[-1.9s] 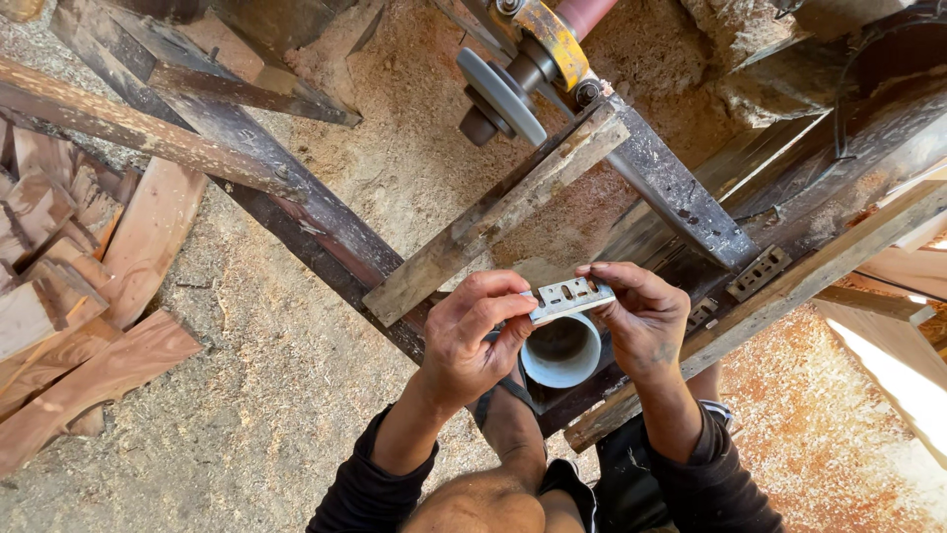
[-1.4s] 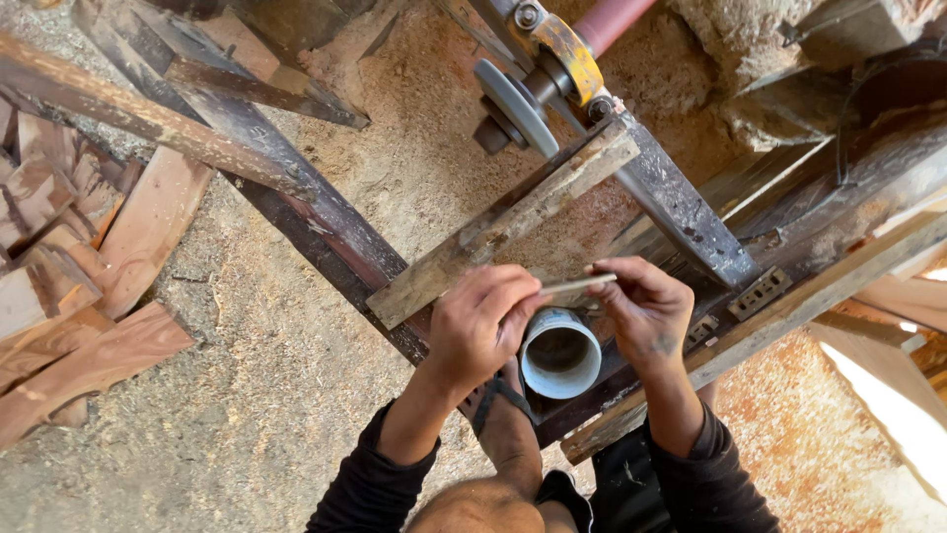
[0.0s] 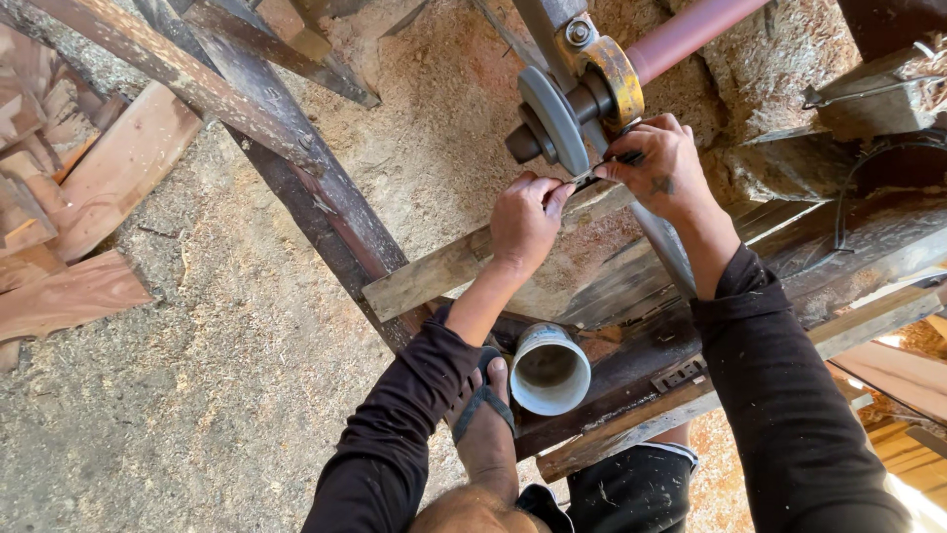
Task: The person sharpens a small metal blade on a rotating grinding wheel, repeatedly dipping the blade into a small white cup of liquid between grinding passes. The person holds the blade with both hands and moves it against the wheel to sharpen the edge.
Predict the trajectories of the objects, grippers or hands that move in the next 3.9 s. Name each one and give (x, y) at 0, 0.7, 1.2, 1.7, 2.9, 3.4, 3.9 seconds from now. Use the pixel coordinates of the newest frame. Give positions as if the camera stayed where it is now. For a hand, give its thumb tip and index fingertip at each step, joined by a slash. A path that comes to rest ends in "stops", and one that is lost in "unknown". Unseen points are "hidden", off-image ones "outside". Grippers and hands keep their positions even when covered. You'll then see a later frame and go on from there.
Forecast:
right hand: (597, 176)/(612, 153) (617, 162)/(631, 141) (614, 165)/(631, 142) (598, 180)/(615, 146) (592, 179)/(605, 154) (611, 162)/(628, 144) (622, 154)/(639, 141)

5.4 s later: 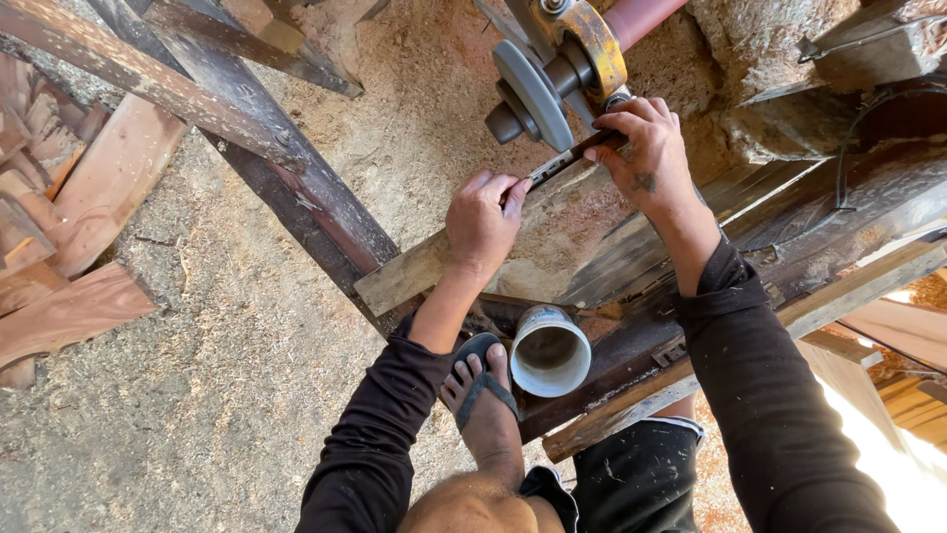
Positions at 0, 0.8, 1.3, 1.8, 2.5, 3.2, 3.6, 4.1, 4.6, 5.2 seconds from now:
small slotted metal blade: (552, 167) (573, 154) (582, 146) (570, 154) (557, 164) hidden hidden hidden hidden hidden
left hand: (530, 183)/(518, 188) (552, 178)/(534, 172) (549, 182)/(534, 180) (559, 171)/(543, 170) (539, 177)/(528, 180) (555, 317)/(548, 314) (564, 358)/(564, 351) (564, 351)/(563, 350) (564, 346)/(565, 342) (559, 360)/(559, 360)
right hand: (587, 158)/(598, 121) (593, 143)/(611, 118) (605, 131)/(624, 111) (591, 142)/(607, 120) (728, 201)/(741, 197) (797, 286)/(798, 283) (788, 283)/(792, 281) (787, 284)/(788, 282) (789, 286)/(791, 282) (785, 300)/(790, 296)

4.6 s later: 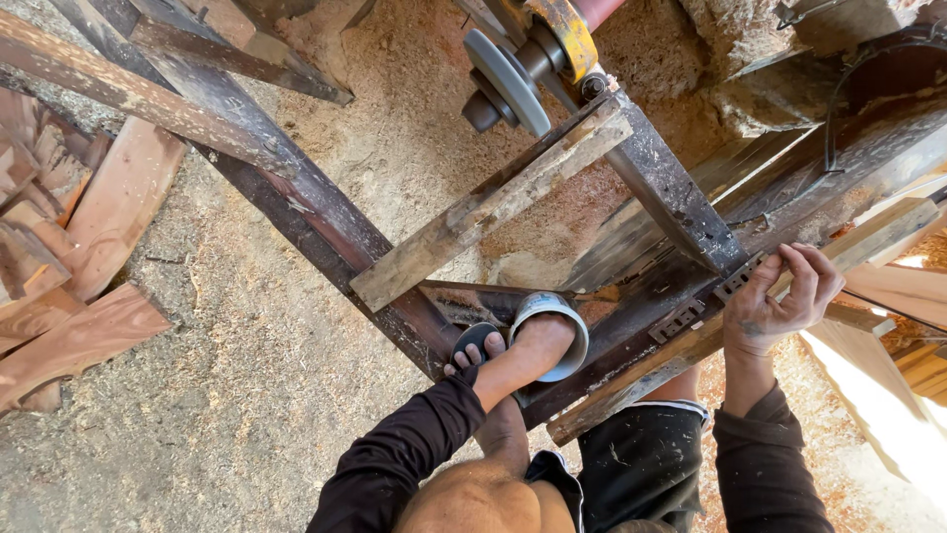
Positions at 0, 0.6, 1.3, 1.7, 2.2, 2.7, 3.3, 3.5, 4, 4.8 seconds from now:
small slotted metal blade: hidden hidden (567, 258) (545, 175) (533, 155) (545, 143) (552, 139) (556, 134) (564, 127) (545, 143)
left hand: (564, 332)/(565, 328) (559, 346)/(559, 345) (550, 251)/(547, 246) (523, 181)/(514, 182) (513, 168)/(505, 172) (534, 153)/(524, 157) (524, 152)/(517, 154) (524, 153)/(517, 155) (525, 152)/(518, 154) (536, 150)/(521, 156)
right hand: (780, 253)/(782, 249) (776, 266)/(780, 261) (580, 270)/(576, 256) (574, 168)/(576, 155) (567, 148)/(574, 110) (559, 143)/(569, 113) (574, 126)/(586, 102) (579, 118)/(594, 100) (586, 111)/(600, 94) (559, 137)/(571, 110)

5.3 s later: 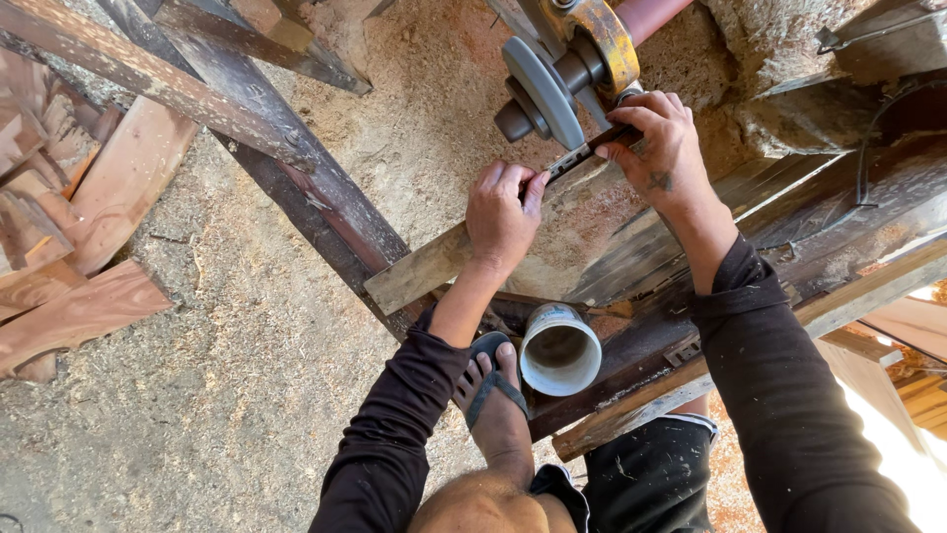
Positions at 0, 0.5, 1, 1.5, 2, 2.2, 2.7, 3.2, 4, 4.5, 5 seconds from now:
small slotted metal blade: (565, 164) (559, 168) (574, 155) (592, 145) (588, 147) (578, 150) (565, 162) (558, 167) (579, 150) (595, 142) (580, 149)
left hand: (548, 175)/(530, 184) (542, 179)/(524, 188) (567, 165)/(548, 168) (563, 171)/(547, 172) (571, 169)/(552, 168) (575, 163)/(555, 165) (549, 171)/(533, 179) (539, 178)/(523, 188) (566, 166)/(548, 172) (563, 170)/(545, 174) (573, 165)/(552, 166)
right hand: (598, 157)/(611, 113) (596, 155)/(605, 118) (588, 156)/(604, 125) (612, 134)/(632, 112) (608, 136)/(629, 112) (597, 147)/(614, 119) (598, 152)/(613, 112) (596, 153)/(614, 112) (594, 146)/(613, 118) (615, 130)/(635, 111) (599, 142)/(617, 114)

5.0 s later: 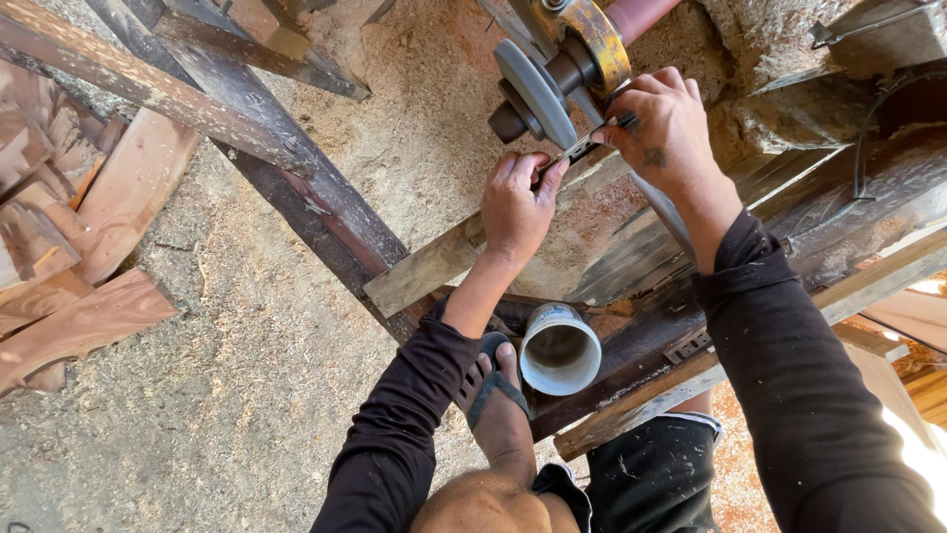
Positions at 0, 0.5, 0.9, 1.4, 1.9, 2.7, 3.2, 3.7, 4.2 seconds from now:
small slotted metal blade: (576, 150) (564, 159) (555, 166) (560, 164) (580, 150) (573, 150) (562, 163) (556, 168) (570, 156)
left hand: (568, 165)/(548, 167) (551, 168)/(535, 177) (537, 178)/(523, 186) (544, 175)/(528, 184) (557, 170)/(541, 175) (567, 164)/(550, 165) (548, 172)/(531, 182) (537, 178)/(521, 188) (560, 164)/(543, 171)
right hand: (594, 142)/(612, 113) (589, 146)/(606, 108) (609, 133)/(614, 112) (585, 158)/(598, 121) (599, 140)/(617, 114) (589, 147)/(606, 116) (589, 162)/(602, 117) (588, 162)/(600, 118) (584, 155)/(599, 125)

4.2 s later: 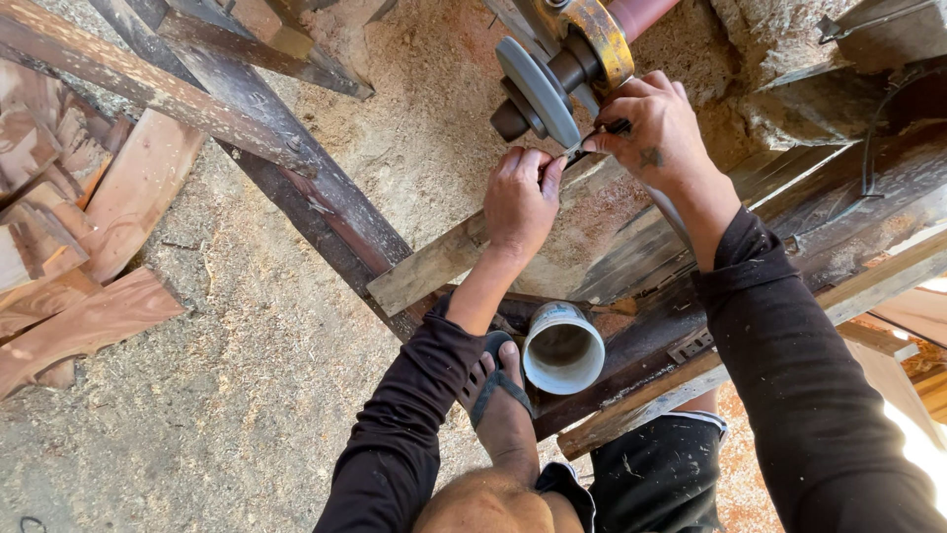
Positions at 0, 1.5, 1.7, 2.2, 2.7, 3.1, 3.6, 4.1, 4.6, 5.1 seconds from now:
small slotted metal blade: (573, 154) (572, 152) (569, 154) (554, 167) hidden hidden hidden hidden hidden (534, 261)
left hand: (563, 162)/(545, 169) (565, 161)/(547, 169) (555, 166)/(538, 175) (536, 178)/(521, 186) (566, 323)/(559, 318) (581, 364)/(579, 358) (580, 347)/(578, 347) (575, 353)/(575, 351) (593, 364)/(592, 355) (518, 261)/(517, 253)
right hand: (587, 153)/(601, 123) (592, 146)/(606, 111) (640, 129)/(654, 107) (787, 252)/(798, 248) (825, 275)/(825, 278) (823, 277)/(823, 276) (821, 277)/(822, 275) (823, 280)/(820, 278) (716, 312)/(721, 295) (560, 349)/(558, 345)

